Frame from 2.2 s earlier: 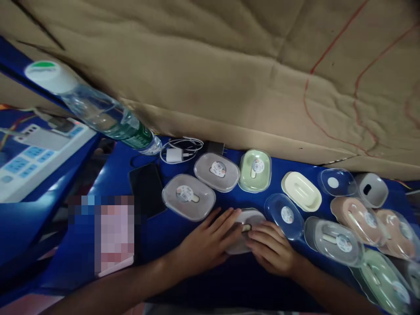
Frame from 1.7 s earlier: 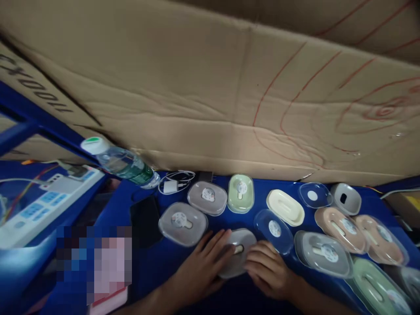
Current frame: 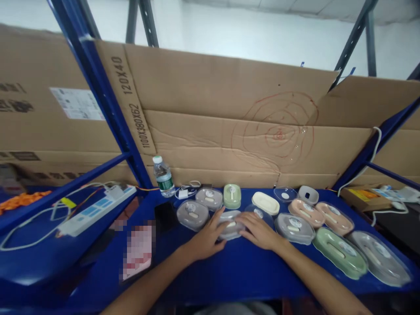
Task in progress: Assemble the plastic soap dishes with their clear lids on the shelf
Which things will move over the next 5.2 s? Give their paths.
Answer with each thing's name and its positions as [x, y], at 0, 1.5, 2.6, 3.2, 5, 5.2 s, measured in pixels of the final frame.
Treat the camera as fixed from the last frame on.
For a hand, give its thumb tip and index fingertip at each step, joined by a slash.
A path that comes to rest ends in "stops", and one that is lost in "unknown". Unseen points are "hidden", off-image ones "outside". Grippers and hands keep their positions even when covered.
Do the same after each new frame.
gray soap dish tray: [230, 225] [234, 227] [231, 232] [232, 220] [254, 209] [254, 209]
clear lid with sticker: [259, 215] [233, 223] [232, 229] [232, 217] [253, 206] [253, 206]
cream soap dish base: [265, 203] [265, 203] [265, 203] [261, 202] [224, 240] [226, 241]
gray soap dish tray: [308, 194] [308, 194] [308, 194] [308, 194] [311, 179] [277, 187]
left hand: [220, 239]/[231, 222] [230, 243]/[225, 206] [227, 241]/[229, 217] [225, 229]/[231, 220] [213, 258]/[216, 249] [215, 257]/[216, 242]
right hand: [239, 232]/[234, 219] [245, 230]/[240, 220] [244, 213]/[239, 201] [260, 211]/[260, 202] [297, 181]/[308, 181] [265, 207]/[270, 196]

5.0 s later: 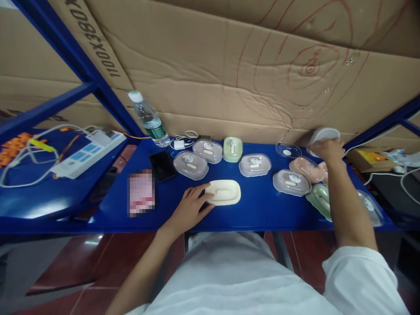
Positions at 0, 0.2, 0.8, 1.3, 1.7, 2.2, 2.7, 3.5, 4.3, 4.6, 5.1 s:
cream soap dish base: [222, 192] [225, 192] [222, 201] hidden hidden hidden hidden [223, 187] hidden hidden hidden
gray soap dish tray: [324, 139] [284, 146] [228, 187] [226, 192] [225, 189] [221, 191] [233, 184] [235, 183] [221, 193] stops
clear lid with sticker: [288, 151] [288, 151] [288, 151] [288, 151] [288, 151] [288, 151] [288, 151] [288, 151] [287, 151] [278, 153] [230, 190]
left hand: [212, 205]/[215, 198] [214, 204]/[215, 193] [213, 206]/[210, 184] [216, 206]/[218, 197] [212, 202]/[218, 192] [213, 205]/[218, 187] [214, 204]/[216, 184] [214, 204]/[217, 184] [216, 206]/[218, 195] [216, 206]/[219, 192] [215, 206]/[216, 184]
right hand: [308, 140]/[320, 141] [268, 165]/[277, 154] [234, 201]/[231, 192] [231, 207]/[225, 192] [227, 203]/[225, 189] [229, 202]/[223, 191] [231, 197]/[233, 184] [232, 197]/[233, 184] [278, 159]/[279, 154] [275, 156]/[275, 156] [249, 198]/[249, 199]

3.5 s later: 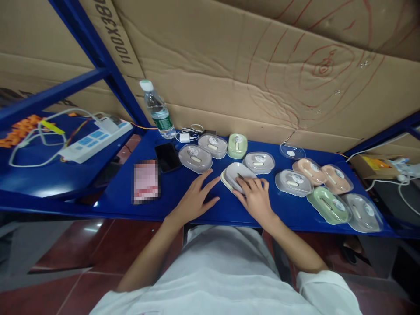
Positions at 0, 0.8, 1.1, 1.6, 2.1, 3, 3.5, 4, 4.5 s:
gray soap dish tray: [239, 178] [224, 186] [224, 185] [225, 187] [228, 184] [224, 185] [242, 177] [265, 151] [265, 151]
clear lid with sticker: [292, 151] [291, 151] [282, 151] [234, 184] [228, 182] [224, 182] [242, 174] [265, 149] [265, 149]
gray soap dish tray: [195, 158] [195, 158] [195, 158] [195, 158] [195, 158] [195, 158] [195, 158] [195, 158] [222, 173]
clear lid with sticker: [195, 156] [195, 156] [195, 156] [195, 156] [195, 156] [195, 156] [195, 156] [195, 156] [222, 170]
gray soap dish tray: [293, 183] [293, 183] [293, 183] [293, 183] [293, 183] [293, 183] [293, 183] [290, 182] [260, 177]
clear lid with sticker: [295, 180] [295, 180] [295, 180] [295, 180] [295, 180] [295, 180] [295, 180] [291, 179] [261, 175]
left hand: [216, 197]/[220, 178] [217, 199]/[220, 189] [217, 199]/[222, 186] [217, 199]/[219, 178] [217, 199]/[222, 182] [216, 196]/[217, 179] [231, 187]/[236, 174] [226, 171]/[237, 157] [218, 184]/[226, 171]
right hand: [234, 192]/[235, 179] [281, 158]/[283, 154] [279, 154]/[279, 154] [252, 193]/[251, 194] [246, 192]/[249, 192] [240, 198]/[237, 182] [241, 200]/[238, 185] [283, 188]/[284, 174] [261, 185]/[256, 169]

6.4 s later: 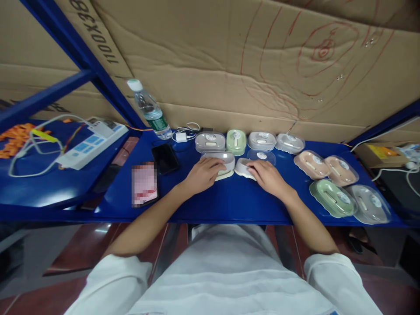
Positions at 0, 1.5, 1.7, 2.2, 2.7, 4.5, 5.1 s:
gray soap dish tray: [217, 164] [225, 177] stops
gray soap dish tray: [250, 167] [271, 177] stops
small green soap dish tray: [236, 143] [234, 144] [237, 143] [238, 150] [236, 148] [239, 157] [239, 157]
clear lid with sticker: [236, 139] [235, 140] [237, 138] [243, 133] hidden [231, 140] [231, 140]
left hand: [216, 170]/[225, 170] [206, 149]/[212, 137] [208, 147]/[211, 137] [212, 145]/[215, 146] [214, 153]/[215, 151] [214, 146]/[217, 146] [215, 148]/[218, 146]
right hand: [248, 170]/[245, 167] [240, 153]/[232, 136] [240, 148]/[233, 135] [244, 145]/[235, 143] [238, 159]/[231, 153] unknown

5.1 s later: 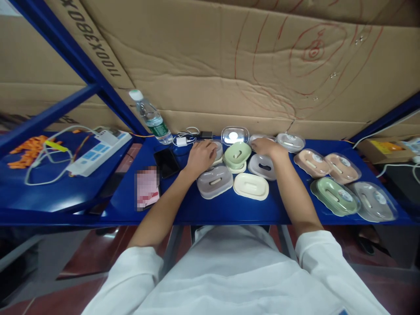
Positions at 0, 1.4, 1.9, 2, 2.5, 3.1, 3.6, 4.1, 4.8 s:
gray soap dish tray: [291, 143] [291, 143] [281, 141] [280, 141] [275, 140] [266, 145] stops
gray soap dish tray: [261, 143] [249, 149] stops
cream soap dish base: [251, 186] [251, 186] [251, 186] [251, 186] [251, 186] [251, 186] [247, 195] [246, 191] [249, 192]
left hand: [214, 150]/[217, 149] [217, 152]/[219, 153] [217, 153]/[219, 152] [217, 153]/[219, 153] [218, 153]/[219, 153] [218, 151]/[220, 151] [220, 200]/[221, 187] [218, 194]/[221, 187] [217, 188]/[219, 181]
right hand: [250, 150]/[249, 150] [282, 141]/[282, 130] unknown

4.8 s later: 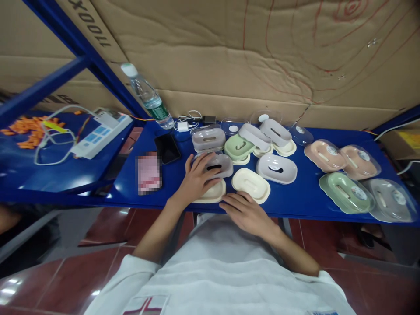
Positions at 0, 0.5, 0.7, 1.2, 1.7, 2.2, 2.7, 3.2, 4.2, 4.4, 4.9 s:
gray soap dish tray: [215, 166] [206, 166] stops
clear lid with sticker: [203, 159] [203, 159] [203, 159] [203, 159] [203, 159] [203, 159] [203, 159] [203, 159] [203, 162] [243, 176] [241, 177]
cream soap dish base: [210, 191] [209, 192] [205, 195] [208, 204] [199, 190] [198, 188] [193, 189] stops
gray soap dish tray: [276, 169] [276, 169] [276, 169] [276, 169] [276, 169] [276, 169] [281, 166] [241, 182] [242, 180] [244, 179] [241, 178]
cream soap dish base: [251, 185] [251, 185] [251, 185] [251, 185] [251, 185] [242, 183] [242, 185] [239, 187] [233, 191] hidden hidden
left hand: [218, 178]/[221, 170] [210, 201]/[216, 185] [204, 207]/[213, 194] [212, 219]/[214, 210] [210, 197]/[208, 186] [212, 199]/[213, 190] [227, 199]/[234, 194] [225, 197]/[236, 189] [212, 176]/[214, 161] [241, 195]/[246, 180] [237, 196]/[242, 186]
right hand: [229, 211]/[218, 206] [229, 211]/[220, 204] [229, 210]/[219, 201] [223, 212]/[218, 193] [228, 214]/[220, 211] [257, 196]/[250, 191] [283, 182]/[281, 171] [248, 199]/[245, 192] [251, 196]/[249, 180] [255, 194]/[261, 174] [252, 196]/[248, 178]

